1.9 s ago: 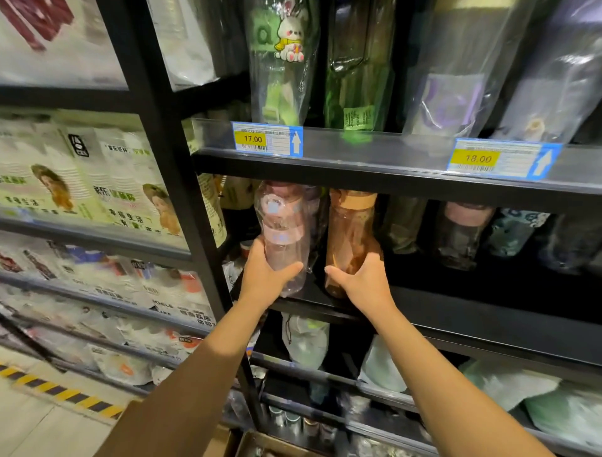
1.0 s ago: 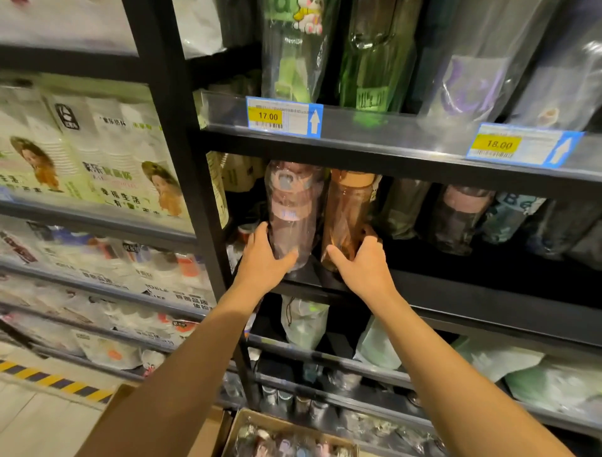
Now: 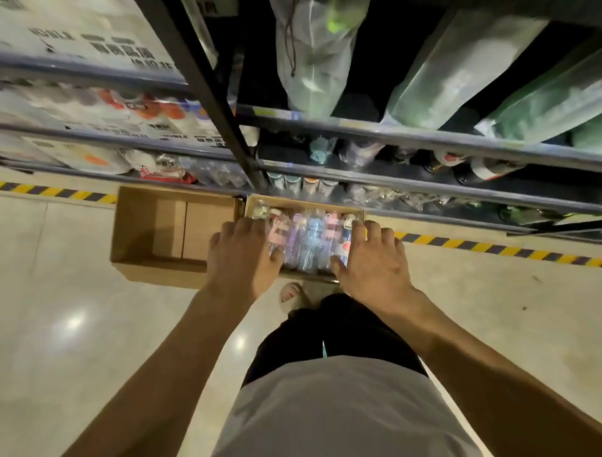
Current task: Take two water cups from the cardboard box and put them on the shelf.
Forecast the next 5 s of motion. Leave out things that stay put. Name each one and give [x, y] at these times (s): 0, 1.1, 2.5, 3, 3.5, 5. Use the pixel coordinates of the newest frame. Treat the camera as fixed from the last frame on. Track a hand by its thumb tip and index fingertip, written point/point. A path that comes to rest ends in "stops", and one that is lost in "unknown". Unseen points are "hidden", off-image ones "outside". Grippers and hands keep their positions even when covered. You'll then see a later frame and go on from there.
blue-lidded bottle with blue band: [311, 240] [311, 240] [317, 243] [313, 241] [319, 238] outside
clear bottle with round red sticker: [346, 240] [346, 240] [340, 247] [344, 247] [400, 233] outside
left hand: [281, 248]/[264, 224] [322, 255]/[303, 239] [324, 250]/[310, 247] [317, 253]/[301, 239] [319, 252]/[303, 215] outside
right hand: [331, 253]/[360, 220] [328, 249]/[357, 247] [328, 256]/[345, 248] [333, 259]/[351, 247] [377, 261]/[407, 239] outside

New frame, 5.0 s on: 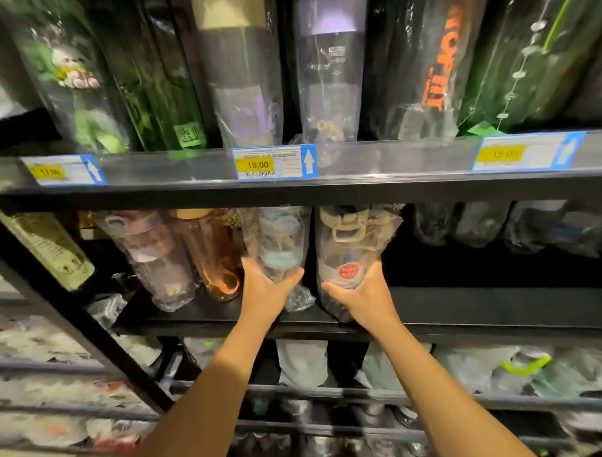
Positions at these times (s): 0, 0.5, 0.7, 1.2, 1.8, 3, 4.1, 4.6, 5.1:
blue-lidded bottle with blue band: [281, 253] [277, 238] [279, 238] [278, 240] [283, 235] stops
clear bottle with round red sticker: [344, 262] [333, 243] [332, 244] [331, 242] [336, 238] stops
left hand: [302, 272]/[268, 248] [299, 245]/[253, 227] [300, 249]/[252, 230] [286, 269]/[261, 281] [193, 385]/[183, 361] outside outside outside outside
right hand: [323, 287]/[347, 264] [316, 258]/[341, 235] [313, 258]/[340, 232] [314, 263]/[336, 282] [259, 391]/[298, 349] outside outside outside outside

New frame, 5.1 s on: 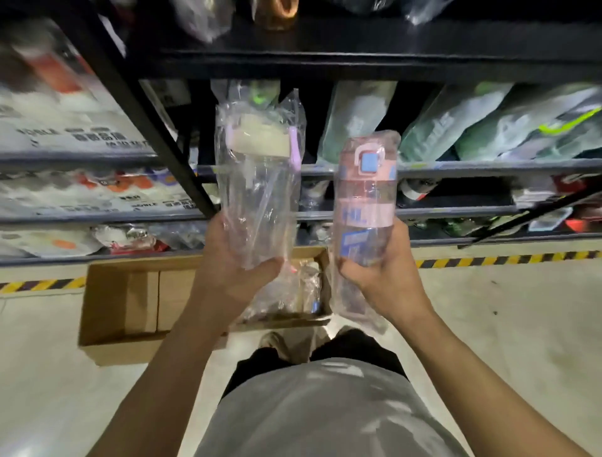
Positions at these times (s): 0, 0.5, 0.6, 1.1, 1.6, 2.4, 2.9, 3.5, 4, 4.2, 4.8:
clear bottle with cream lid and lilac strap: [261, 207] [500, 26] [562, 8] outside outside outside outside outside stops
pink HI bottle with blue button: [363, 226] outside outside outside outside outside outside outside stops
left hand: [283, 258]/[241, 208] [503, 136]/[472, 36] [555, 114]/[544, 12] outside outside outside outside [552, 51]/[520, 31] [491, 215]/[458, 191] [419, 232]/[394, 207] [243, 295]/[228, 282]
right hand: [340, 264]/[361, 223] [566, 153]/outside outside outside outside outside outside outside [574, 202]/[583, 164] [495, 222]/[506, 185] [285, 286]/[301, 264]

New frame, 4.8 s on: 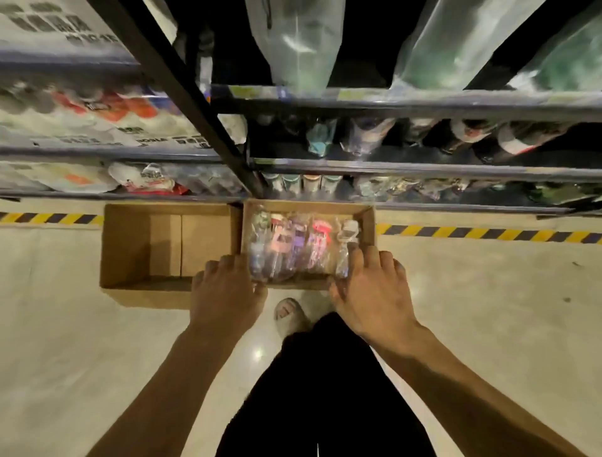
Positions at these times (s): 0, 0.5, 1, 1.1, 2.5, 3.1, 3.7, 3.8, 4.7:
clear bottle with peach-pink band and lid: [279, 245] [279, 245] [288, 245] [289, 245] [396, 379] hidden hidden hidden hidden
hot pink bunny bottle: [318, 245] [318, 245] [324, 242] [325, 242] outside hidden hidden hidden hidden
left hand: [269, 281]/[250, 260] [292, 257]/[272, 242] [301, 257]/[272, 241] [301, 257]/[274, 242] [393, 311]/[317, 207] unknown
right hand: [328, 276]/[352, 244] [303, 257]/[320, 245] [305, 248]/[329, 244] [307, 249]/[330, 245] [582, 342]/outside unknown

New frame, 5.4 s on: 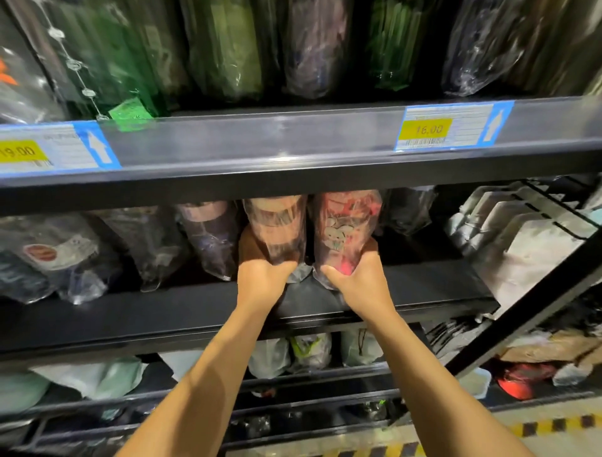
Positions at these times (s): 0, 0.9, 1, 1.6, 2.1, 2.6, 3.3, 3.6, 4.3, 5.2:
hot pink bunny bottle: [342, 234] [344, 214] stops
left hand: [290, 262]/[276, 281] [270, 264]/[245, 271] [258, 284]/[237, 272] outside outside outside outside outside outside outside
right hand: [322, 267]/[348, 252] [320, 261]/[351, 263] [311, 280]/[349, 264] outside outside outside outside outside outside outside

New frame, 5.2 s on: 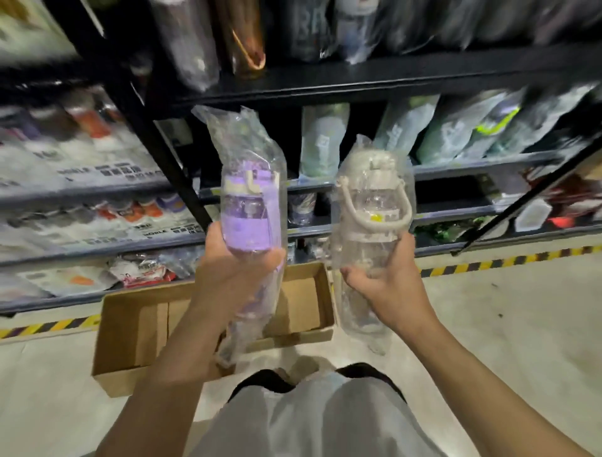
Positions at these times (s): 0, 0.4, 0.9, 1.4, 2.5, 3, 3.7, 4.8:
purple bottle with strap: [250, 240] [503, 127] outside outside outside outside outside outside
clear bottle with white lid and handle: [372, 240] outside outside outside outside outside outside hidden
left hand: [283, 253]/[250, 224] [497, 162]/[426, 109] outside outside outside outside/[576, 33] outside/[601, 31] [473, 228]/[440, 222]
right hand: [341, 267]/[376, 228] [571, 219]/outside outside outside outside outside outside [529, 204]/[524, 182]

